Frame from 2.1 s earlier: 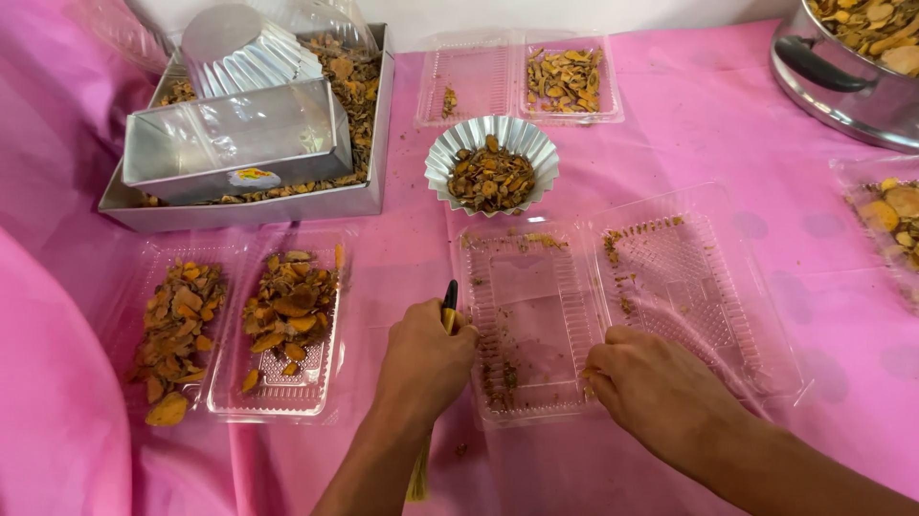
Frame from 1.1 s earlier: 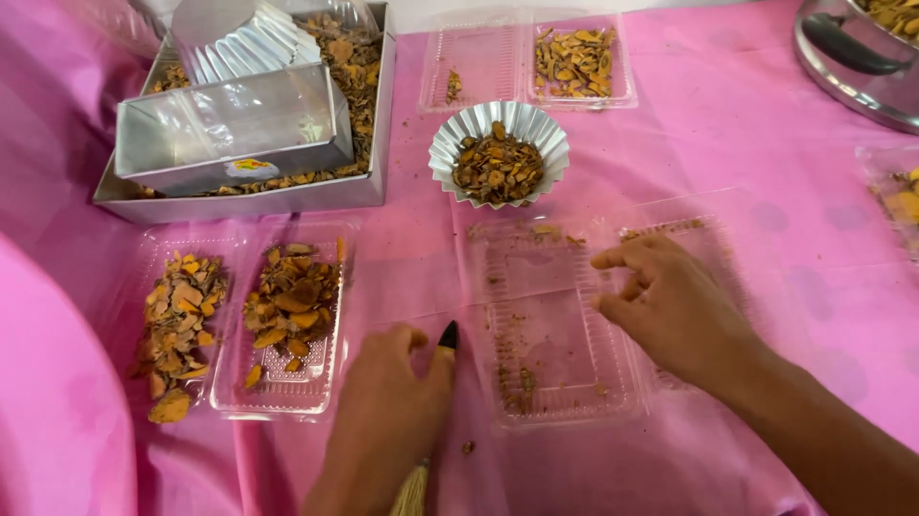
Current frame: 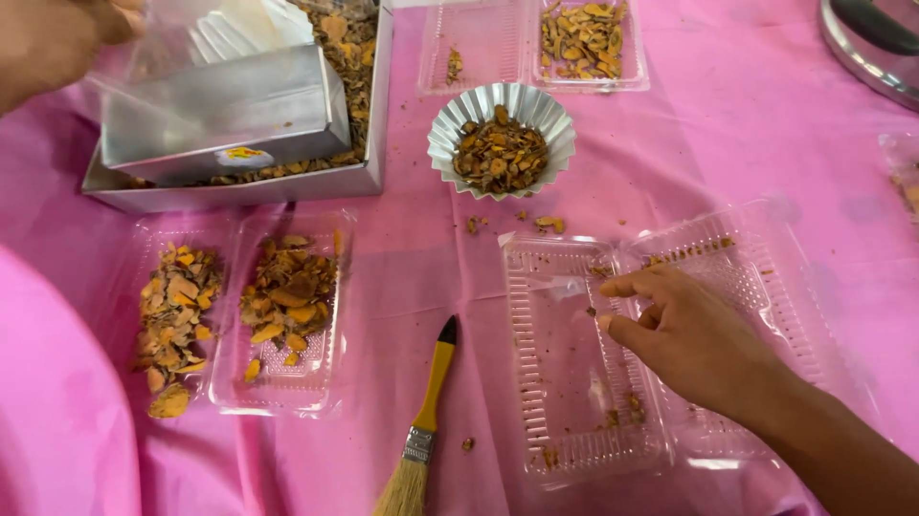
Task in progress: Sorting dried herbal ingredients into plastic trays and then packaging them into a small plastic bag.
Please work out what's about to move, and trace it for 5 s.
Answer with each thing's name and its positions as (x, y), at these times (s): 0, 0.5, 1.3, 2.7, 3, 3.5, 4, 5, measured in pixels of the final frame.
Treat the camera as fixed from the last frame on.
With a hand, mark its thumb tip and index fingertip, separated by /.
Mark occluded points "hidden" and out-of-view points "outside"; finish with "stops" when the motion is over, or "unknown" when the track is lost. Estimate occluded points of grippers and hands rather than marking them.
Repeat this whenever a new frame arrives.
small clear plastic bag: (165, 72) (141, 54) (638, 277) (584, 297) (580, 319) (575, 356) (564, 372) (628, 313)
left hand: (127, 41)/(145, 53) outside/(48, 6) (669, 343)/(615, 288) (542, 384)/(549, 382) (569, 339)/(512, 377) (573, 362)/(515, 419) (552, 318)/(464, 394) (453, 244)/(479, 254)
right hand: (599, 316)/(600, 297) (599, 276)/(592, 269) (594, 259)/(579, 312) (563, 350)/(619, 394) (554, 440)/(569, 213) (528, 454)/(528, 275) (520, 467)/(521, 287) (611, 384)/(612, 248)

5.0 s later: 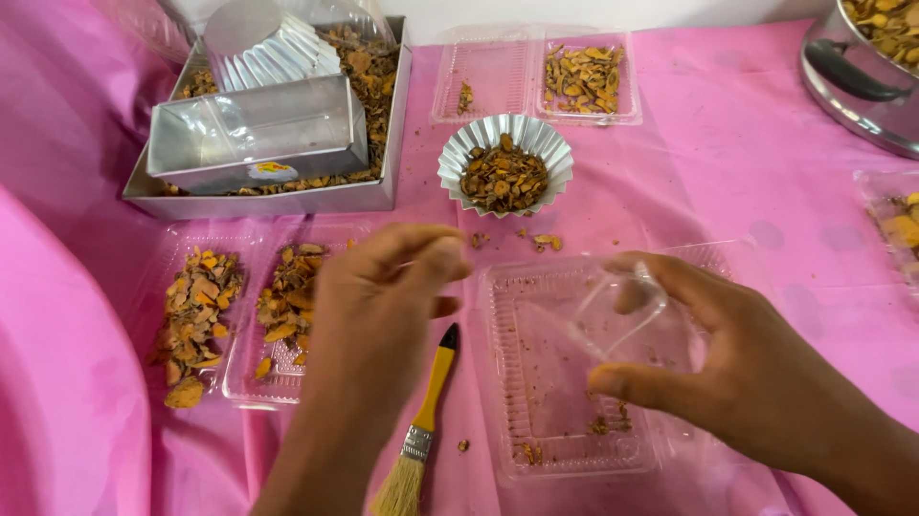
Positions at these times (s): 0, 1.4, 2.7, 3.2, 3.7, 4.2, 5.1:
small clear plastic bag: (610, 318) (617, 174) (549, 141) (533, 159) (538, 154) (554, 138) (572, 118)
left hand: (457, 250)/(479, 260) (492, 180)/(506, 186) (491, 144)/(502, 140) (506, 149)/(500, 134) (515, 113)/(503, 110) (498, 102)/(514, 98) (488, 82)/(488, 80)
right hand: (593, 380)/(599, 262) (573, 198)/(622, 116) (540, 194)/(541, 93) (513, 199)/(520, 105) (504, 188)/(527, 102) (496, 152)/(545, 84) (526, 139)/(578, 65)

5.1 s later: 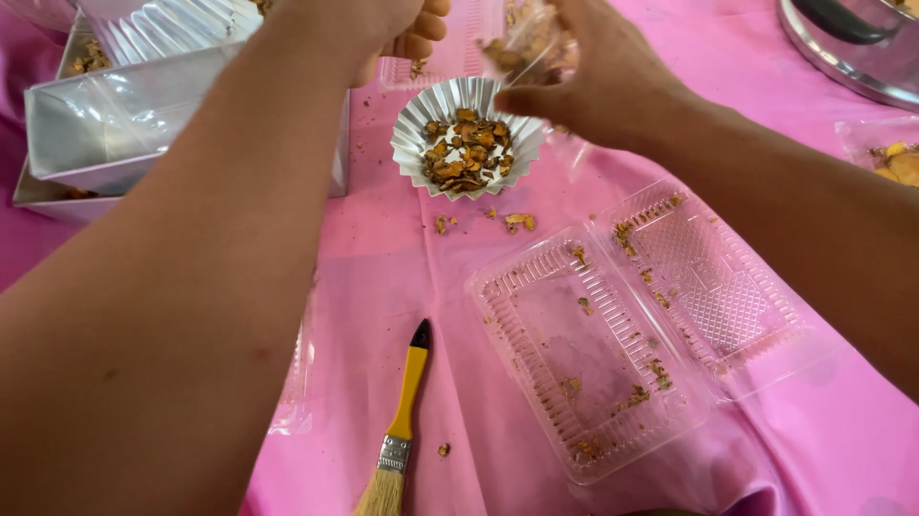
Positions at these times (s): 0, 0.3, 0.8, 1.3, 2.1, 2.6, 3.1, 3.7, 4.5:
small clear plastic bag: (543, 72) (601, 72) (605, 81) (560, 73) (528, 90) (529, 74) (715, 45) (705, 254) (701, 273)
fluted metal tart tin: (467, 136) (467, 136) (467, 136) (467, 136) (467, 136) (467, 136) (473, 134) (518, 115) (557, 135)
small heap of dried herb slices: (467, 152) (483, 154) (494, 155) (461, 160) (461, 160) (461, 160) (474, 159) (519, 174) (606, 217)
left hand: (443, 32)/(443, 29) (460, 183)/(476, 142) (480, 173)/(493, 158) (466, 123)/(466, 113) (492, 45)/(489, 43) (495, 16)/outside (414, 154)/(385, 137) (415, 81)/(413, 50) (455, 93)/(456, 5)
right hand: (492, 100)/(546, 6) (570, 23)/(647, 48) (558, 60)/(627, 55) (521, 125)/(559, 8) (476, 122)/(507, 24) (484, 98)/(506, 25) outside (644, 284)/(726, 158) (636, 311)/(711, 167)

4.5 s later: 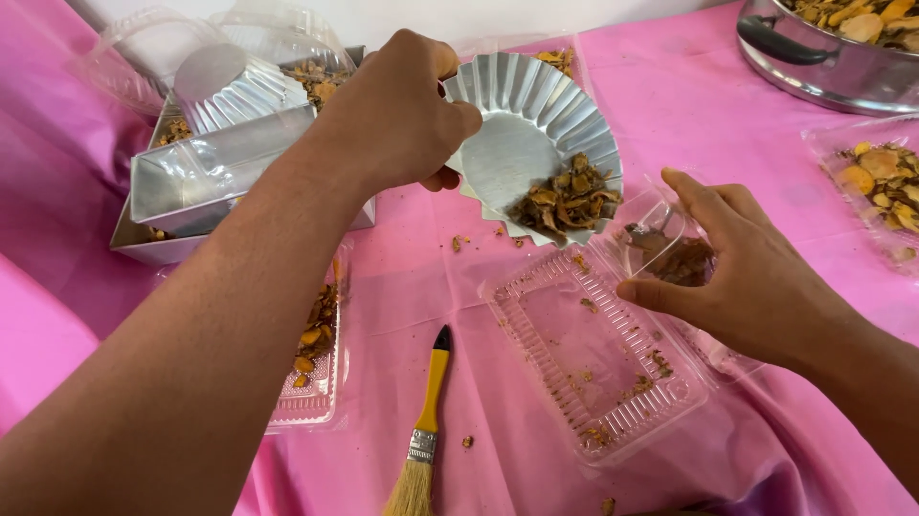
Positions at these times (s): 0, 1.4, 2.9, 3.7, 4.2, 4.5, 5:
small clear plastic bag: (669, 255) (675, 261) (659, 258) (655, 206) (648, 194) (644, 194) (753, 180)
fluted metal tart tin: (528, 148) (550, 152) (538, 141) (468, 118) (455, 153) stops
small heap of dried herb slices: (566, 199) (607, 217) (647, 255) (646, 201) (643, 188) (633, 189) (741, 181)
left hand: (449, 123)/(449, 65) (476, 110)/(471, 50) (475, 83)/(474, 32) (414, 111)/(414, 104) (610, 139)/(568, 117) (586, 109)/(578, 141) (518, 202)/(516, 201)
right hand: (615, 289)/(670, 170) (626, 300)/(663, 176) (615, 284)/(644, 180) (610, 219)/(621, 166) (597, 202)/(611, 161) (597, 219)/(628, 124) (730, 197)/(779, 103)

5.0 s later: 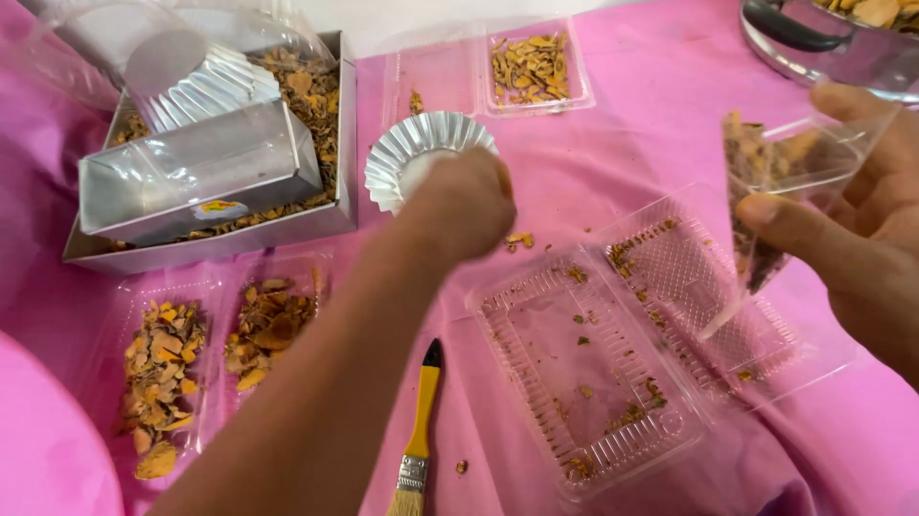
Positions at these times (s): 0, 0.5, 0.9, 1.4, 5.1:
small clear plastic bag: (775, 193) (722, 236) (741, 214) (755, 243) (544, 199)
small heap of dried herb slices: (761, 193) (717, 236) (731, 201) (741, 237) (553, 267)
left hand: (510, 210)/(508, 208) (544, 199)/(538, 227) (409, 162)/(406, 178) (499, 236)/(493, 245) (153, 56)/(167, 58)
right hand: (751, 213)/(806, 106) (675, 260)/(741, 158) (710, 237)/(772, 126) (728, 254)/(782, 164) unknown

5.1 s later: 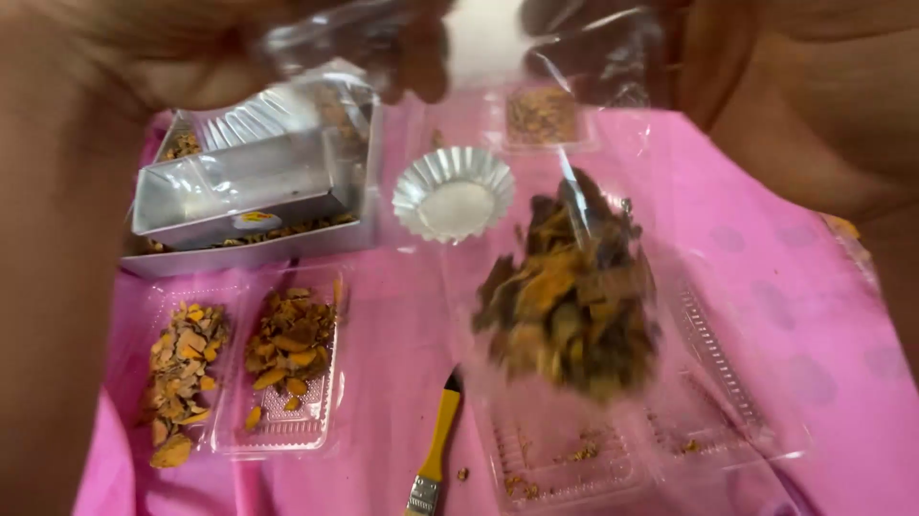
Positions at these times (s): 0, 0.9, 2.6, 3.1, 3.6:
small clear plastic bag: (560, 229) (550, 360) hidden hidden hidden
small heap of dried herb slices: (567, 294) (560, 413) hidden hidden hidden
left hand: (217, 86)/(227, 89) (520, 221)/(479, 172) (530, 309)/(535, 328) (548, 321)/(551, 337) (481, 305)/(490, 321)

